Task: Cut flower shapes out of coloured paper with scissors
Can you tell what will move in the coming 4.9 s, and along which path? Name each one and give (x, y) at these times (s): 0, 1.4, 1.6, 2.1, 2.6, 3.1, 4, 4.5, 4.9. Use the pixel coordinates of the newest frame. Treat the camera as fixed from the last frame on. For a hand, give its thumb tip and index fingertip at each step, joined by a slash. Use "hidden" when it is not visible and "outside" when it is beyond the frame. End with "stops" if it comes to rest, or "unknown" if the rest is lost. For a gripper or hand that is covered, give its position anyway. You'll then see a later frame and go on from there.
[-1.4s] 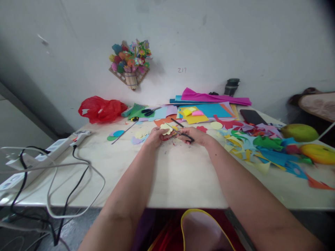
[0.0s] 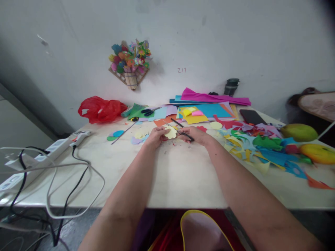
pale yellow paper flower: (171, 132) (169, 132) (171, 134) (174, 138) (172, 135) (176, 136) (168, 127) stops
left hand: (170, 129)/(167, 130) (170, 130)/(166, 131) (172, 132)/(167, 133) (175, 135)/(170, 135) (174, 132)/(169, 132) (177, 135)/(172, 135) (170, 125)/(165, 129) stops
right hand: (177, 136)/(179, 138) (177, 137)/(182, 139) (177, 137)/(179, 134) (176, 135)/(178, 128) (177, 130)/(181, 126) (176, 130)/(179, 125) (175, 132)/(180, 135) stops

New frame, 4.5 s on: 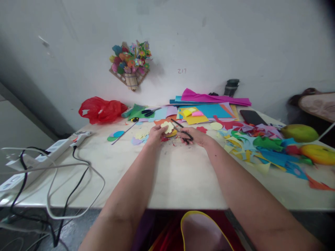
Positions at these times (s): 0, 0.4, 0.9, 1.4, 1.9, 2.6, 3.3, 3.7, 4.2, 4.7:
left hand: (170, 126)/(168, 126) (170, 127)/(168, 127) (170, 127)/(167, 127) (169, 127)/(167, 128) (169, 126)/(168, 126) (169, 127)/(167, 127) (169, 128)/(168, 128) (171, 129)/(165, 132) stops

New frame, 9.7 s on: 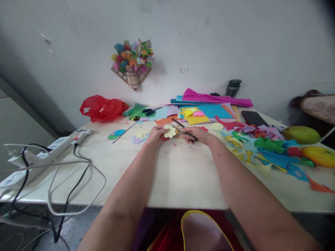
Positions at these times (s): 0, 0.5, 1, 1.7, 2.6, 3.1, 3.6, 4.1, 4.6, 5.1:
left hand: (171, 130)/(164, 132) (171, 130)/(164, 132) (170, 129)/(164, 130) (169, 129)/(165, 129) (170, 129)/(165, 131) (172, 132)/(166, 131) (172, 134)/(168, 133) (171, 131)/(171, 129) stops

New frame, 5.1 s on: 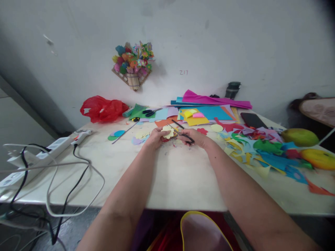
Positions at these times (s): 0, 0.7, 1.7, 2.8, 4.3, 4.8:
pale yellow paper flower: (168, 132) (167, 131) (169, 131) (170, 131) (170, 130) (175, 134)
left hand: (172, 132)/(170, 130) (170, 131)/(170, 129) (171, 131)/(171, 130) (173, 130)/(172, 129) (173, 130)/(170, 130) (179, 137)/(174, 136)
right hand: (176, 140)/(181, 139) (176, 139)/(181, 139) (176, 136)/(180, 138) (174, 137)/(179, 138) (175, 136)/(180, 133) (178, 133)/(180, 127)

